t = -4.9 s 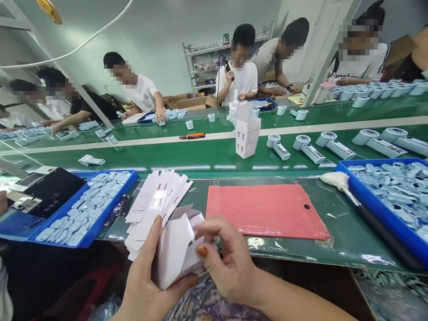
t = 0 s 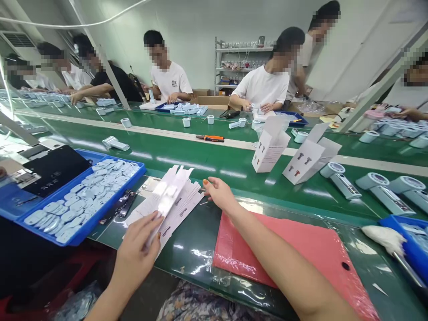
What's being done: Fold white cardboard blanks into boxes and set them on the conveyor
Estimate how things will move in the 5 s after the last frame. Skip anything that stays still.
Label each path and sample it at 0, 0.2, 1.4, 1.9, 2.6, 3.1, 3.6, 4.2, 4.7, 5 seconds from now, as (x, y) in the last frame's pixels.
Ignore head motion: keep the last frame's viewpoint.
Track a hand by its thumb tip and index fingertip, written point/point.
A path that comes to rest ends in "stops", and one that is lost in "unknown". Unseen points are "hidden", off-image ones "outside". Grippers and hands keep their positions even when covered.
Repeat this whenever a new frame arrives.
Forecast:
white cardboard box: (171, 207) (175, 227) outside hidden hidden hidden hidden outside hidden (263, 260)
left hand: (158, 235)/(165, 221) (163, 261)/(179, 254) outside/(207, 292) outside/(183, 244) outside/(216, 291) outside outside/(235, 296) (257, 299)/(259, 271) (234, 310)/(232, 229) (232, 258)/(214, 208)
right hand: (203, 180)/(204, 181) (213, 173)/(198, 191) outside outside (254, 314)/(249, 285) outside/(308, 301) outside/(305, 310) outside/(282, 286) outside/(283, 275) outside/(285, 273)

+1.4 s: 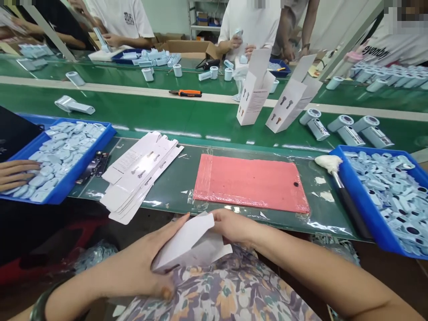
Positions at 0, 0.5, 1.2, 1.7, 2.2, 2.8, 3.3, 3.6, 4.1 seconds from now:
white cardboard box: (189, 245) (184, 218) (231, 225) hidden hidden (182, 206) hidden (198, 143) (239, 67)
left hand: (176, 282)/(186, 214) (170, 232)/(153, 178) (192, 222)/(172, 188) (192, 221)/(191, 189) (189, 201)/(187, 187) (211, 195)/(213, 176) (186, 196)/(190, 150) (196, 178)/(180, 145) (193, 144)/(188, 136)
right hand: (197, 228)/(197, 232) (195, 253)/(179, 219) (205, 199)/(201, 182) (236, 197)/(224, 152) (195, 255)/(229, 170) (200, 233)/(222, 171) (200, 233)/(225, 165) (218, 215)/(234, 173) (222, 112)/(238, 106)

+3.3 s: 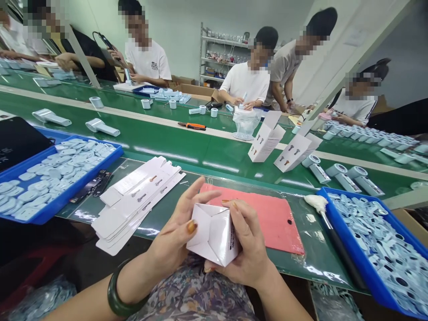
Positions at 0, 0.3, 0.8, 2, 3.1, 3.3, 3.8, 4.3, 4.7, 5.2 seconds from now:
white cardboard box: (214, 234) (223, 190) (242, 128) (270, 140) stops
white cardboard box: hidden hidden hidden (147, 188) (176, 284) (170, 286) (158, 231) (190, 232) (187, 236) (186, 238)
left hand: (199, 228)/(203, 184) (203, 209)/(190, 176) (200, 175)/(194, 166) (147, 209)/(142, 192) (157, 293)/(178, 252) outside/(174, 258) (164, 255)/(152, 198) (194, 251)/(185, 208) (189, 250)/(195, 218) (171, 283)/(177, 227)
right hand: (205, 268)/(234, 203) (223, 250)/(239, 209) (226, 150)/(239, 146) (176, 160)/(179, 160) (182, 293)/(180, 282) (180, 281)/(183, 278) (183, 255)/(172, 233) (205, 221)/(208, 194) (200, 222)/(183, 222) (194, 302)/(217, 195)

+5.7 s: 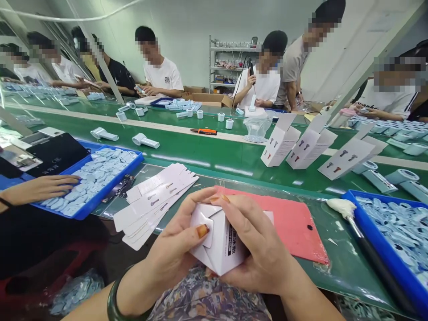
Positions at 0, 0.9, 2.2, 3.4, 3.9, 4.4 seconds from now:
white cardboard box: hidden (202, 221) (255, 135) (271, 140) stops
white cardboard box: hidden hidden (157, 191) (162, 234) (190, 287) (185, 241)
right hand: (208, 261)/(221, 200) (216, 250)/(222, 200) (248, 154)/(261, 150) (205, 226)/(199, 210) (206, 294)/(205, 288) (226, 242)/(226, 209)

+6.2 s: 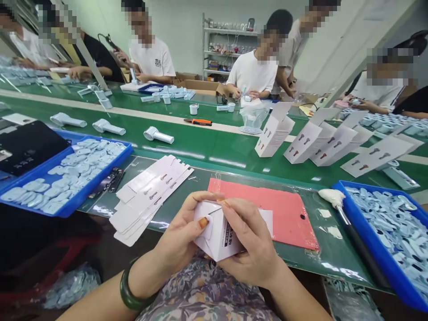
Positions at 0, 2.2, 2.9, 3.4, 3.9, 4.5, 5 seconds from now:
white cardboard box: (221, 229) (256, 124) (268, 130) stops
white cardboard box: hidden (159, 190) (159, 213) (196, 287) (182, 231) (202, 232) (190, 231)
left hand: (210, 218)/(212, 200) (164, 192)/(160, 182) (153, 201)/(156, 183) (176, 298)/(197, 253) (179, 258)/(172, 204) (200, 247)/(194, 210) (201, 260)/(176, 218)
right hand: (218, 242)/(223, 206) (247, 149)/(261, 146) (195, 204)/(192, 193) (202, 274)/(201, 267) (208, 255)/(211, 220) (212, 224)/(210, 219) (217, 270)/(233, 178)

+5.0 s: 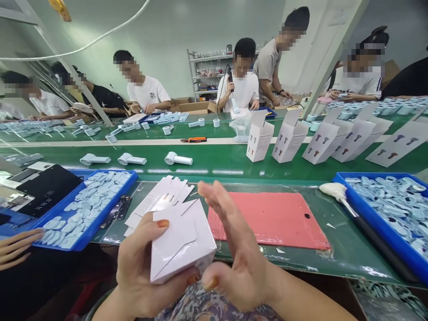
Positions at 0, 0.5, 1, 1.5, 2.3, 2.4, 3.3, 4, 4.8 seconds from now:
white cardboard box: (181, 239) (212, 236) (207, 229) (200, 222) (202, 186) (205, 176) (241, 151) (257, 140) (257, 140)
white cardboard box: hidden hidden hidden hidden hidden hidden (160, 215) (169, 236) (180, 294)
left hand: (198, 268)/(170, 230) (207, 226)/(208, 214) (217, 224)/(222, 206) (190, 209)/(201, 186) (221, 208)/(199, 179) (195, 186)/(183, 174) (166, 210)/(160, 200) (166, 234)/(170, 214) (177, 257)/(185, 245)
right hand: (205, 270)/(212, 189) (226, 251)/(219, 210) (229, 245)/(222, 208) (222, 248)/(223, 204) (242, 225)/(239, 194) (218, 230)/(214, 212) unknown

